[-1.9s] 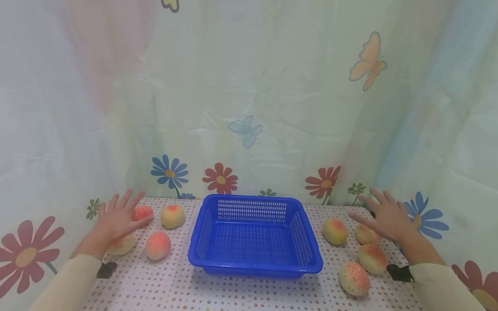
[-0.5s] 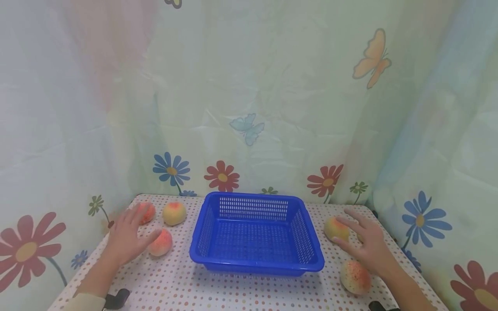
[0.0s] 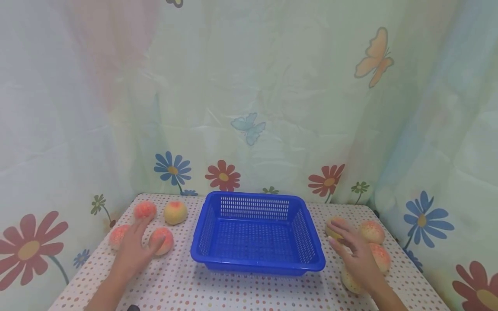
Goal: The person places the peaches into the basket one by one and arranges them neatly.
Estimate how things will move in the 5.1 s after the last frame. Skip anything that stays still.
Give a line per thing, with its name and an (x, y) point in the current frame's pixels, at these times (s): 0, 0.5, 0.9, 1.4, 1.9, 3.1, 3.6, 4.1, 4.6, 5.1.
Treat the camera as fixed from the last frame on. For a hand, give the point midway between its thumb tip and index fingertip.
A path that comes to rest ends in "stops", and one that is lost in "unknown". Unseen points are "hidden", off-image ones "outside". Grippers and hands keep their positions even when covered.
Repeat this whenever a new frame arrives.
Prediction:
pink peach: (161, 241) (161, 241) (161, 241) (161, 241) (161, 241) (161, 241) (161, 241) (163, 236) (167, 232) (173, 228)
left hand: (170, 223) (170, 230) (172, 232) (171, 234) (171, 235) (173, 235) (173, 235) (176, 230) (180, 226) (185, 220)
right hand: (338, 231) (335, 234) (330, 236) (329, 237) stops

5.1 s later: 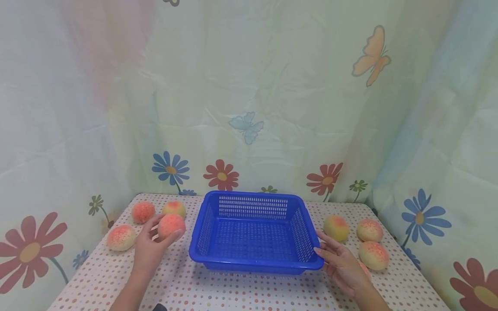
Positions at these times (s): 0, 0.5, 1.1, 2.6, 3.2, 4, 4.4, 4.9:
pink peach: (171, 228) (181, 221) (194, 214) (223, 203) (235, 198) (248, 197) (251, 198) (258, 199)
left hand: (183, 220) (193, 214) (206, 208) (235, 196) (247, 192) (260, 192) (263, 192) (270, 193)

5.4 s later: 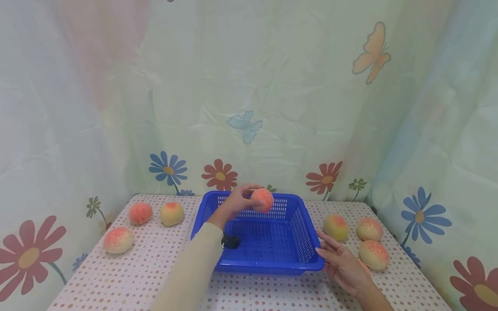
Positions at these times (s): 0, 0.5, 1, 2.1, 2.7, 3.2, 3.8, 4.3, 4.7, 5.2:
pink peach: (261, 200) (268, 206) (275, 209) (283, 221) stops
left hand: (274, 195) (280, 201) (287, 205) (293, 217) (291, 218) (291, 215) (288, 210) (283, 204) (274, 202) (261, 196)

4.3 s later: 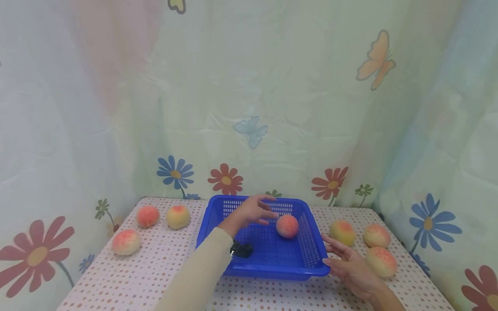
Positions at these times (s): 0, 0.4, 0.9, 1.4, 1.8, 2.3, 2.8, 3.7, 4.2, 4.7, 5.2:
left hand: (288, 208) (279, 206) (266, 200) (252, 204) (237, 211) (218, 216) (205, 223) (173, 227) (155, 226) (140, 225) (136, 226)

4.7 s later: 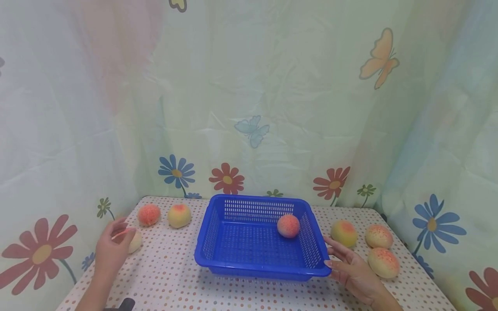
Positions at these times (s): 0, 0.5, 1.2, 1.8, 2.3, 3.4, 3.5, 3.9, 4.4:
left hand: (141, 224) (137, 224) (140, 230) (140, 232) (138, 234) (137, 237) (137, 237) (140, 238) (146, 238)

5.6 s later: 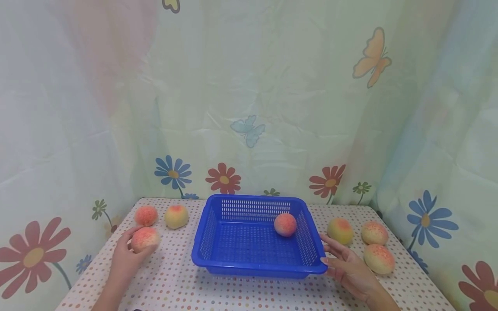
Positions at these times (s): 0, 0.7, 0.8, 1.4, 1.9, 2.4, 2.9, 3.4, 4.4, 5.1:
pale yellow peach with red speckles: (146, 239) (153, 235) (154, 234) (167, 230) (176, 224) (188, 218) (197, 211) (207, 207) (224, 202) (233, 201)
left hand: (158, 234) (167, 230) (168, 228) (181, 224) (189, 219) (202, 214) (209, 207) (219, 203) (235, 198) (245, 197)

